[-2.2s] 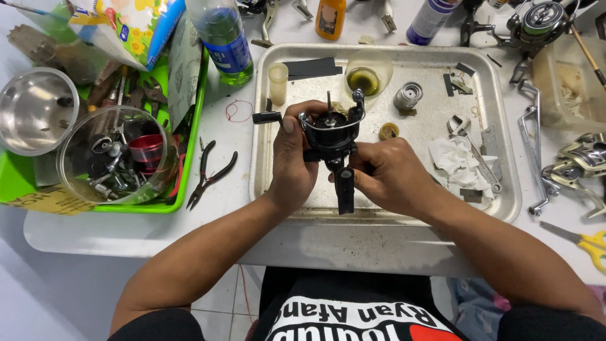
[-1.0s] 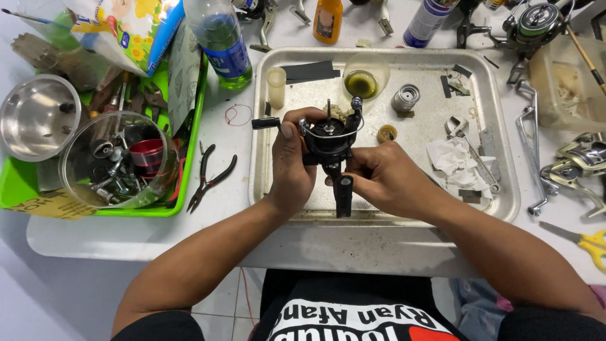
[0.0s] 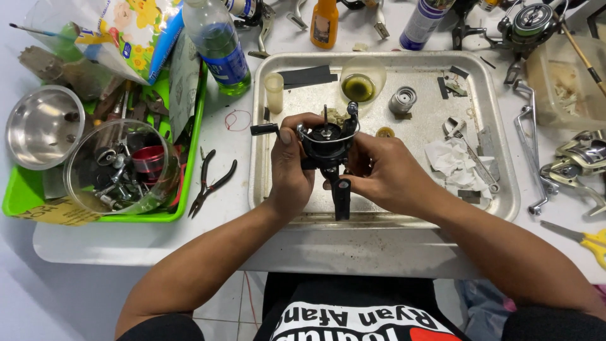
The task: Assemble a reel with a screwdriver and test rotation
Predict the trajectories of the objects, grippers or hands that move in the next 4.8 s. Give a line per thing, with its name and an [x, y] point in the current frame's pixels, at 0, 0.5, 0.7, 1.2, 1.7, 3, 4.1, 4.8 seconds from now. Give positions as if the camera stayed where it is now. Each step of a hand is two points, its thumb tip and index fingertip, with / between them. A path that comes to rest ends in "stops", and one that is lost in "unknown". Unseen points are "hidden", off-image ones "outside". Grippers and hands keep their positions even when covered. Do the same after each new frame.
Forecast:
black spinning fishing reel: [329, 152] [328, 152] [327, 149] [327, 138] [329, 138] [337, 141] [342, 141] [342, 145]
left hand: [282, 134]/[318, 121] [280, 133]/[316, 120] [281, 129]/[316, 117] [291, 129]/[317, 109] [326, 136]/[325, 106] [342, 150]/[324, 113] [285, 120]/[336, 81] [341, 162]/[343, 105]
right hand: [327, 181]/[350, 174] [330, 183]/[350, 186] [329, 174]/[344, 162] [338, 171]/[342, 163] [349, 151]/[347, 159] [358, 149]/[358, 157] [368, 138]/[348, 150] [364, 138]/[355, 157]

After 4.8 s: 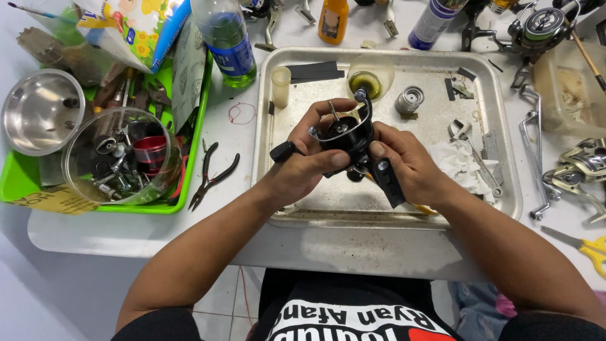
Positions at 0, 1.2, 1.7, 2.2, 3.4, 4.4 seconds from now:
black spinning fishing reel: [349, 142] [339, 130] [389, 108] [387, 108] [384, 110] [382, 110]
left hand: [349, 159]/[352, 102] [349, 147]/[332, 95] [314, 104]/[315, 119] [357, 171]/[361, 169] [326, 126]/[319, 123] [324, 128]/[316, 123]
right hand: [373, 136]/[362, 155] [402, 138]/[379, 130] [445, 112]/[429, 158] [423, 114]/[417, 160] [438, 109]/[424, 158] [434, 107]/[421, 158]

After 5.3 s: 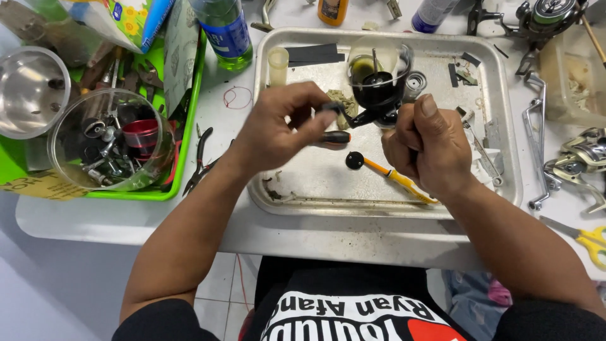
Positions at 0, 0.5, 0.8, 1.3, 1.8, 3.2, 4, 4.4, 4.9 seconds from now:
black spinning fishing reel: [379, 99] [385, 100] [381, 102] [383, 101] [386, 99] [389, 95] [381, 96] [384, 95] [387, 90]
left hand: [335, 120]/[334, 119] [356, 167]/[357, 165] [325, 102]/[326, 110] [357, 170]/[363, 169] [344, 162]/[344, 161] [355, 162]/[359, 154] [295, 78]/[296, 66] [285, 65]/[274, 47] [352, 145]/[338, 121]
right hand: [432, 96]/[417, 149] [439, 100]/[424, 150] [435, 100]/[421, 152] [438, 100]/[423, 152] [440, 98]/[425, 152] [441, 93]/[424, 145] [427, 99]/[416, 143] [440, 98]/[423, 145] [448, 89]/[428, 140]

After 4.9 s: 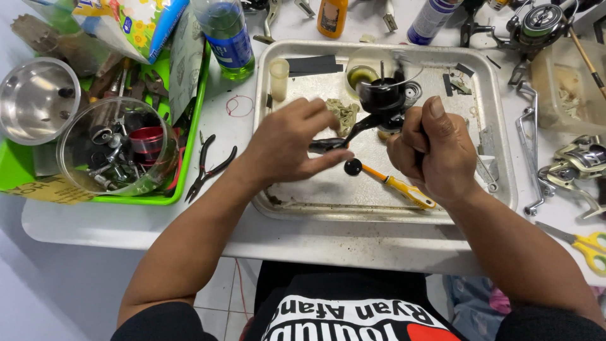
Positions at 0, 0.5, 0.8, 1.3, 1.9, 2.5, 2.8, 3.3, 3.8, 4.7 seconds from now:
black spinning fishing reel: [383, 102] [374, 108] [373, 110] [388, 103] [380, 105] [374, 109] [371, 110] [373, 110] [384, 105] [379, 107]
left hand: [350, 154]/[337, 131] [356, 176]/[342, 161] [331, 114]/[318, 111] [337, 160]/[330, 153] [330, 137]/[321, 144] [327, 105]/[320, 115] [345, 146]/[342, 155] [356, 184]/[345, 182] [347, 168]/[339, 177] [349, 144]/[342, 162]
right hand: [441, 101]/[423, 150] [418, 108]/[407, 155] [422, 109]/[411, 155] [443, 101]/[424, 151] [436, 103]/[421, 151] [430, 106]/[417, 156] [421, 103]/[408, 152] [422, 101]/[412, 149] [438, 99]/[422, 148] [423, 104]/[412, 154]

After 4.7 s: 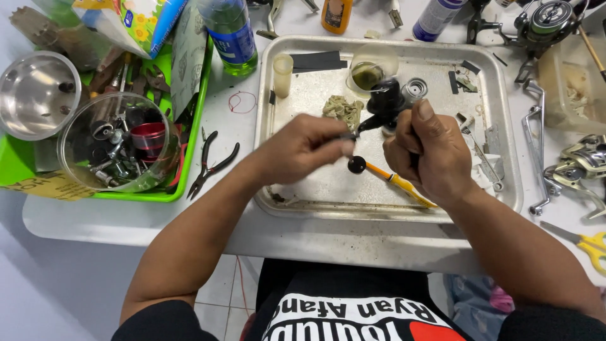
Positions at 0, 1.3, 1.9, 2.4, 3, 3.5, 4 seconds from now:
left hand: [353, 142]/[346, 160] [336, 112]/[329, 123] [336, 140]/[331, 138] [363, 168]/[362, 173] [326, 103]/[319, 107] [327, 107]/[321, 110] [354, 152]/[351, 149]
right hand: [430, 102]/[417, 153] [434, 99]/[421, 150] [443, 96]/[425, 147] [434, 101]/[417, 151] [434, 96]/[417, 145] [438, 96]/[421, 145] [429, 100]/[415, 150]

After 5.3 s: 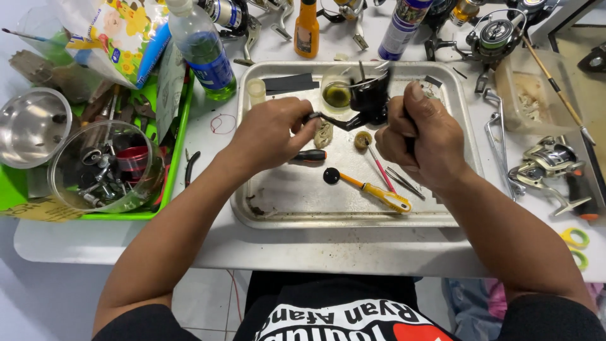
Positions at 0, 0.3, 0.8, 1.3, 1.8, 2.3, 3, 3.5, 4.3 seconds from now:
black spinning fishing reel: [370, 102] [366, 107] [372, 102] [358, 114] [356, 114] [354, 115] [354, 114] [366, 104] [363, 103]
left hand: [319, 123]/[306, 125] [336, 129]/[327, 136] [363, 182]/[345, 177] [283, 197]/[269, 132] [275, 197]/[250, 119] [263, 155]/[249, 111] [287, 230]/[237, 98] [334, 160]/[325, 137] [285, 235]/[225, 100]
right hand: [421, 85]/[411, 133] [414, 95]/[405, 141] [440, 86]/[420, 133] [400, 111]/[396, 151] [403, 105]/[401, 152] [399, 106]/[397, 153] [403, 107]/[399, 153] [418, 98]/[403, 141] [413, 99]/[401, 141]

